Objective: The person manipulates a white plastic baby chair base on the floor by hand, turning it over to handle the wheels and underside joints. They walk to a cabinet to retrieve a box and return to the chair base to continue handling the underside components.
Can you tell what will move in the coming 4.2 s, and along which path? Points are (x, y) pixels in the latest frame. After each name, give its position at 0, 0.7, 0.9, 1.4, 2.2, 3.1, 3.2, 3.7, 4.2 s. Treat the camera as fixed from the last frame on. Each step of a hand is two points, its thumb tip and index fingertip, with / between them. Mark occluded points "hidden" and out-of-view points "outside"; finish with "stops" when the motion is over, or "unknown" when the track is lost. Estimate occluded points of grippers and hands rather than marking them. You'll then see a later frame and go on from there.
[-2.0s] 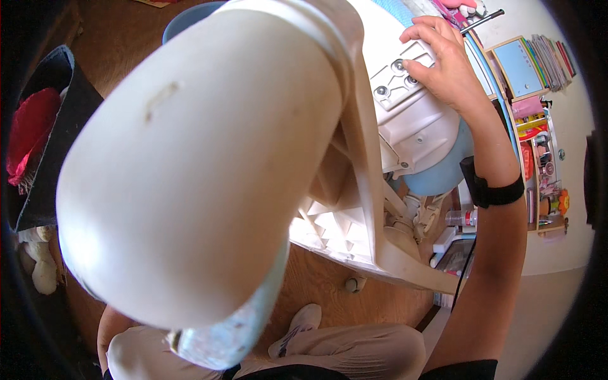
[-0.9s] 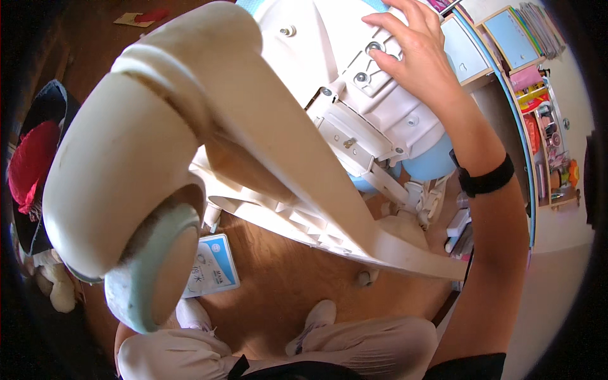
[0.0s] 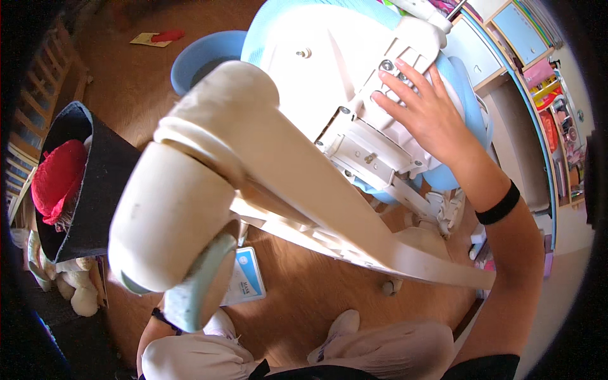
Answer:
left hand: (204, 276)/(196, 253) (206, 276)/(198, 257) (208, 273)/(206, 265) (202, 275)/(196, 258) (203, 274)/(194, 254) (203, 270)/(201, 257) (207, 272)/(200, 252) stops
right hand: (403, 111)/(383, 96) (388, 102)/(387, 98) (405, 97)/(406, 82) (415, 93)/(421, 75) (413, 95)/(393, 74) (406, 91)/(393, 69) (406, 90)/(393, 68) (421, 78)/(422, 67) (416, 81)/(435, 64)

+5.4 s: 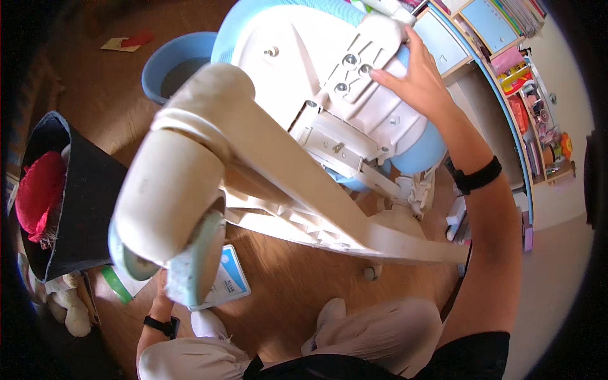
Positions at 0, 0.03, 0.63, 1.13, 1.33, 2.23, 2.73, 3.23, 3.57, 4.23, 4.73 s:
right hand: (379, 69)/(411, 28) (382, 69)/(412, 30) (391, 69)/(394, 44) (389, 66)/(396, 42) (385, 68)/(392, 44) (357, 73)/(411, 18) (359, 63)/(382, 18) (366, 71)/(363, 70) stops

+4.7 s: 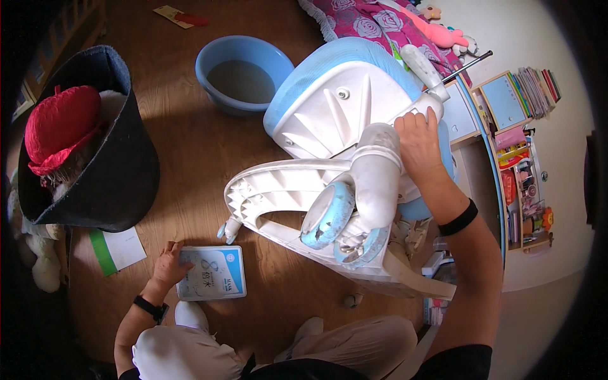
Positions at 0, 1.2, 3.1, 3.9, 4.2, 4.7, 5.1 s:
right hand: (405, 131)/(403, 130) (404, 137)/(405, 136) (403, 132)/(402, 132) (414, 145)/(413, 138) (406, 141)/(405, 137) (406, 135)/(406, 134) (405, 136)/(405, 135)

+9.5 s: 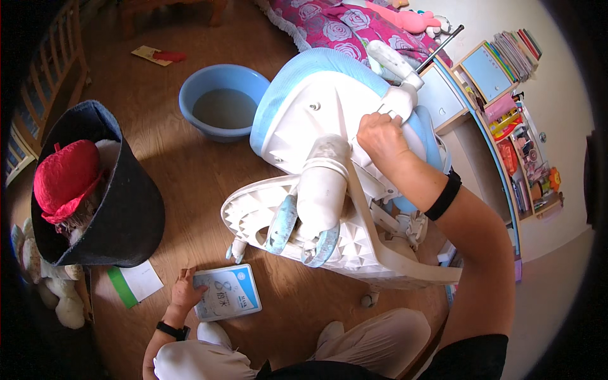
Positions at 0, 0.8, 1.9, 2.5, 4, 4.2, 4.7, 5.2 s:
left hand: (204, 289)/(195, 269) (202, 289)/(193, 269) (199, 290)/(192, 269) (197, 291)/(189, 270) (213, 323)/(207, 276) (214, 324)/(204, 279) (215, 314)/(206, 272) (203, 295)/(194, 270)
right hand: (379, 135)/(377, 124) (399, 119)/(401, 114) (398, 113)/(402, 85) (400, 120)/(403, 83) (391, 105)/(407, 82) (389, 105)/(406, 82) (389, 110)/(406, 85) (445, 173)/(451, 176)

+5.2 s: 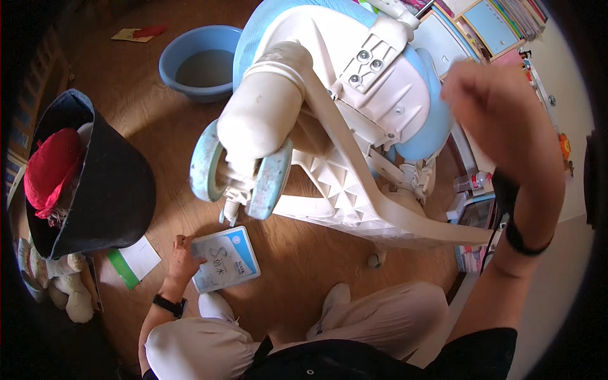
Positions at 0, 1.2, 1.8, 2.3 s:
flat blue and white box: (223, 259) (213, 259) (198, 259) (194, 257)
left hand: (202, 265)/(190, 240) (190, 277)/(182, 278) (178, 278)/(171, 278) (171, 273)/(170, 273)
right hand: (450, 102)/(459, 107) (243, 258)/(247, 256) (228, 260)/(229, 255) (220, 256)/(224, 251)

